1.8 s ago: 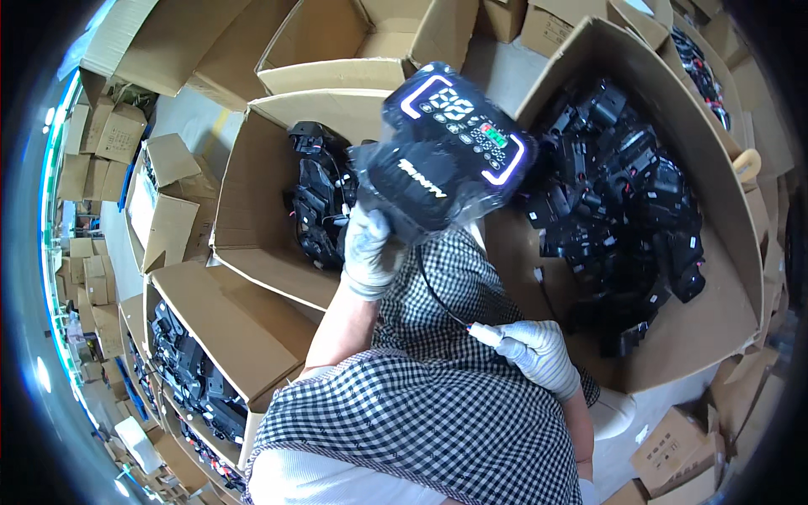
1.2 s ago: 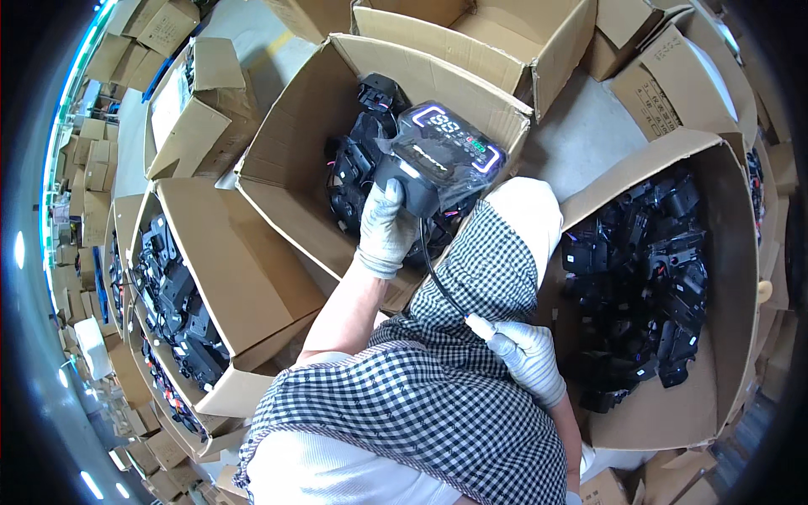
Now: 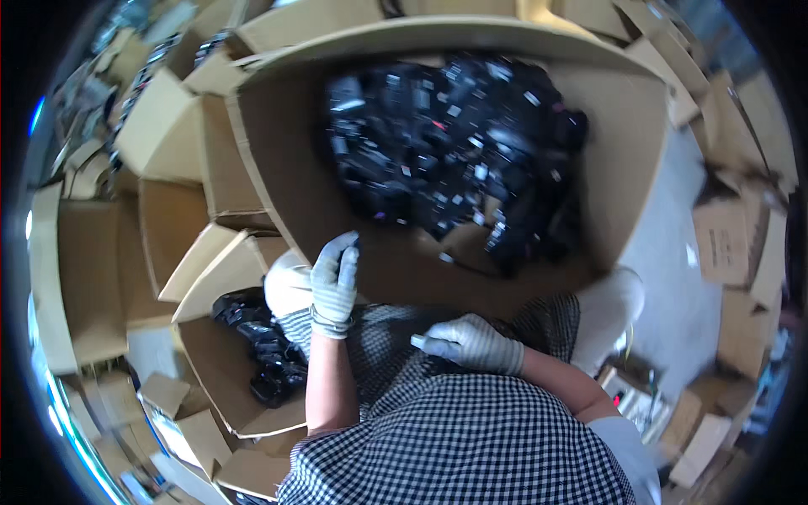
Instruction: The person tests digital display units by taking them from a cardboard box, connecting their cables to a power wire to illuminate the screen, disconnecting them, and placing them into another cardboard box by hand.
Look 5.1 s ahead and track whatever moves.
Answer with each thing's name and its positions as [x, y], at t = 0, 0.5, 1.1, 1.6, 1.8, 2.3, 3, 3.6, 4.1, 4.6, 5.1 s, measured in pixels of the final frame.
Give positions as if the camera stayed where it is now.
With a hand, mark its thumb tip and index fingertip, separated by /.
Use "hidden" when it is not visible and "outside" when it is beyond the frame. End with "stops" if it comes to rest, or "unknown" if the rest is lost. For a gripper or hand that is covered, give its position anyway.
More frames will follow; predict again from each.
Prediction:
black digital display unit with cable: hidden hidden [474, 279] [461, 283] [461, 282] [462, 274] [467, 284] [489, 250] [278, 274] [237, 320] [237, 320]
power wire with white connector: [420, 341] [478, 324] [505, 300] [503, 323] [506, 347] [463, 368] [460, 375] [434, 365] [413, 356] [420, 358] [419, 346]
left hand: [351, 249]/[352, 236] [462, 276]/[458, 272] [475, 313]/[480, 293] [492, 332]/[506, 308] [490, 347]/[504, 330] [475, 330]/[484, 327] [472, 288]/[461, 269] [471, 276]/[463, 248] [266, 342]/[246, 319] [210, 378]/[215, 362] [394, 247]/[394, 230]
right hand: [426, 346]/[428, 347] [478, 327]/[479, 327] [506, 300]/[506, 310] [508, 320]/[517, 326] [509, 343]/[519, 350] [477, 370]/[474, 369] [470, 387]/[461, 385] [475, 385]/[469, 380] [414, 361]/[416, 355] [415, 361]/[422, 358] [423, 352]/[434, 356]

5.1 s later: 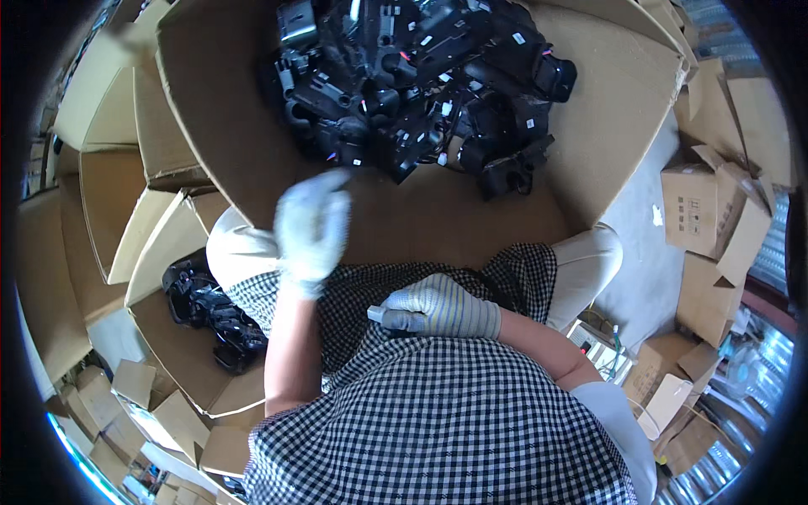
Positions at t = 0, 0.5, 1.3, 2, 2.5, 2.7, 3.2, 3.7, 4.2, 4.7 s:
black digital display unit with cable: hidden [402, 158] [392, 245] [410, 247] [424, 219] [408, 212] [346, 186] [214, 257] [223, 275] [207, 272]
power wire with white connector: [377, 313] [467, 268] [493, 239] [469, 297] [420, 316] [404, 327] [375, 348] [306, 357] [318, 370] [353, 319]
left hand: [340, 199]/[339, 179] [433, 164]/[422, 162] [463, 258]/[467, 222] [460, 311]/[466, 287] [439, 251]/[434, 234] [423, 242]/[412, 236] [280, 233]/[295, 214] [177, 341]/[178, 315] [202, 308]/[203, 298] [190, 274]/[182, 260]
right hand: [383, 321]/[395, 321] [470, 272]/[468, 271] [503, 238]/[490, 249] [462, 296]/[462, 299] [430, 324]/[423, 319] [412, 336]/[407, 329] [386, 355]/[398, 348] [310, 359]/[315, 351] [316, 374]/[345, 359] [355, 322]/[372, 321]

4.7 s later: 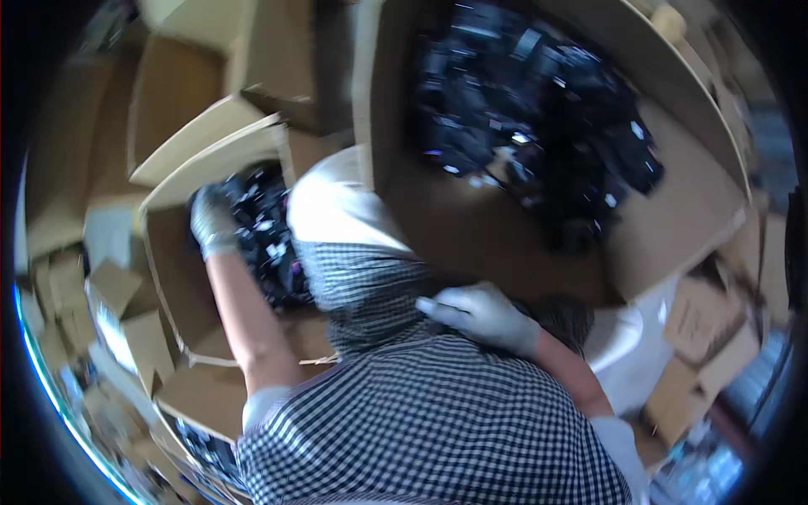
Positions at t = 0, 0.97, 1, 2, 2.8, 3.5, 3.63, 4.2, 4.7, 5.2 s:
black digital display unit with cable: [246, 196] hidden hidden hidden [249, 225] hidden hidden hidden hidden hidden
black digital display unit with cable: hidden [498, 123] [509, 127] [518, 245] [498, 220] [235, 207] [223, 225] [236, 220] [246, 194] hidden
power wire with white connector: [425, 306] [535, 292] [536, 291] [531, 310] [486, 325] [361, 328] [341, 326] [334, 311] [400, 310] [476, 283]
left hand: [236, 190]/[232, 173] [483, 214]/[474, 200] [487, 214]/[478, 201] [504, 300]/[526, 286] [505, 235]/[499, 228] [192, 296]/[204, 231] [190, 304]/[199, 247] [196, 280]/[211, 236] [256, 207]/[247, 197] [487, 191]/[486, 182]
right hand: [432, 310]/[439, 313] [538, 300]/[534, 301] [541, 297]/[535, 300] [545, 311]/[524, 329] [493, 334]/[489, 330] [365, 333]/[372, 326] [345, 331]/[356, 325] [335, 317]/[356, 313] [405, 311]/[426, 319] [484, 286]/[480, 293]

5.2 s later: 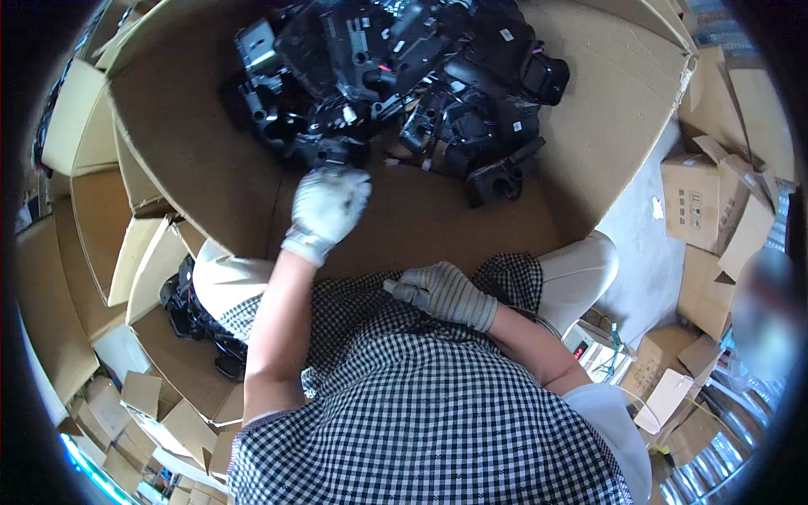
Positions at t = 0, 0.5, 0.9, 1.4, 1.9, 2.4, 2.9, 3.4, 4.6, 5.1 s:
black digital display unit with cable: [425, 126] [422, 139] [409, 142] [378, 199] [392, 180] [401, 180] [412, 231] [407, 239] [286, 218] [185, 296]
power wire with white connector: [390, 287] [413, 260] [415, 255] [436, 268] [469, 262] [512, 272] [469, 268] [435, 310] [360, 348] [296, 374]
left hand: [363, 188]/[361, 178] [408, 166]/[405, 159] [406, 226]/[399, 215] [372, 289]/[367, 267] [402, 238]/[406, 210] [461, 214]/[463, 202] [419, 287]/[421, 254] [429, 322]/[436, 298] [226, 289]/[239, 237] [192, 353]/[182, 321]
right hand: [394, 290]/[404, 292] [414, 263]/[424, 265] [417, 256]/[425, 261] [437, 281]/[444, 275] [476, 269]/[473, 280] [518, 280]/[509, 293] [478, 276]/[472, 286] [446, 312]/[449, 317] [372, 357]/[374, 350] [296, 379]/[303, 370]

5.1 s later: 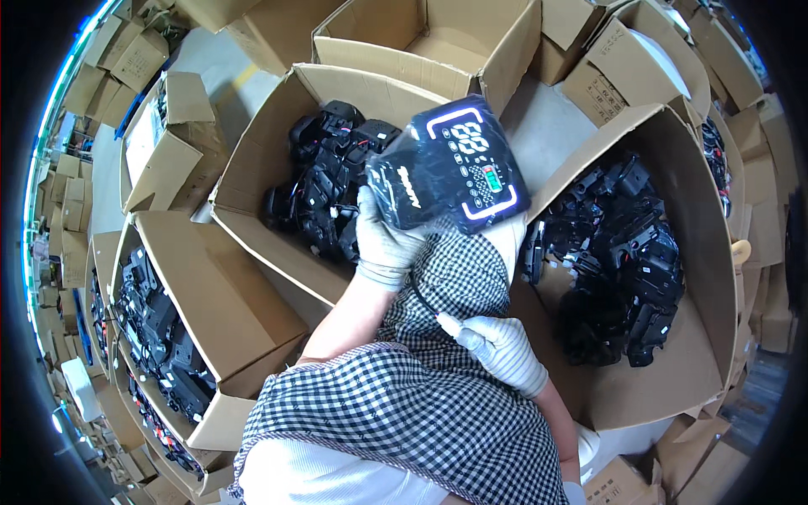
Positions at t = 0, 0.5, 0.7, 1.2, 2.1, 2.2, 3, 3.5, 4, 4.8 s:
black digital display unit with cable: [448, 170] [385, 166] [399, 157] hidden hidden hidden hidden hidden hidden hidden
black digital display unit with cable: hidden hidden hidden [605, 313] [599, 316] [607, 325] [600, 350] [561, 314] [588, 311] [433, 183]
power wire with white connector: [453, 327] [424, 291] [417, 329] [508, 346] [535, 372] [541, 379] [552, 386] [494, 373] [498, 368] [428, 327]
left hand: [364, 185]/[403, 165] [321, 189]/[341, 169] [338, 159]/[358, 145] [469, 120]/[468, 102] [527, 317]/[529, 309] [546, 335]/[555, 326] [534, 376]/[550, 365] [530, 337]/[535, 320] [552, 294]/[554, 290] [329, 205]/[352, 187]
right hand: [456, 332]/[456, 330] [427, 296]/[435, 303] [426, 329]/[441, 335] [511, 349]/[502, 359] [536, 380]/[526, 381] [542, 387]/[531, 387] [561, 392]/[537, 400] [498, 379]/[489, 376] [502, 379]/[494, 381] [436, 332]/[442, 335]

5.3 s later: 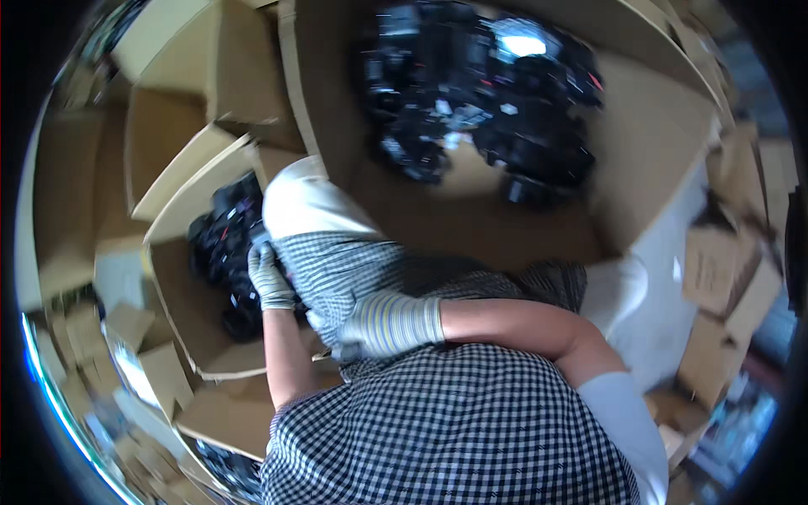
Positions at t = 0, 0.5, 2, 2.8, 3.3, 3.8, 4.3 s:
black digital display unit with cable: hidden hidden [487, 231] [451, 231] [454, 218] [415, 180] [211, 234]
power wire with white connector: [338, 351] [455, 274] [510, 281] [495, 300] [448, 308] [419, 322] [322, 348]
left hand: [269, 246]/[267, 243] [404, 161]/[404, 147] [487, 290]/[491, 272] [489, 294]/[485, 294] [466, 251]/[462, 239] [331, 195]/[365, 173] [179, 305]/[188, 258]
right hand: [345, 351]/[361, 343] [459, 275]/[460, 288] [522, 287]/[512, 288] [498, 304]/[500, 303] [460, 319]/[455, 310] [441, 329]/[412, 321] [331, 351]/[335, 338]

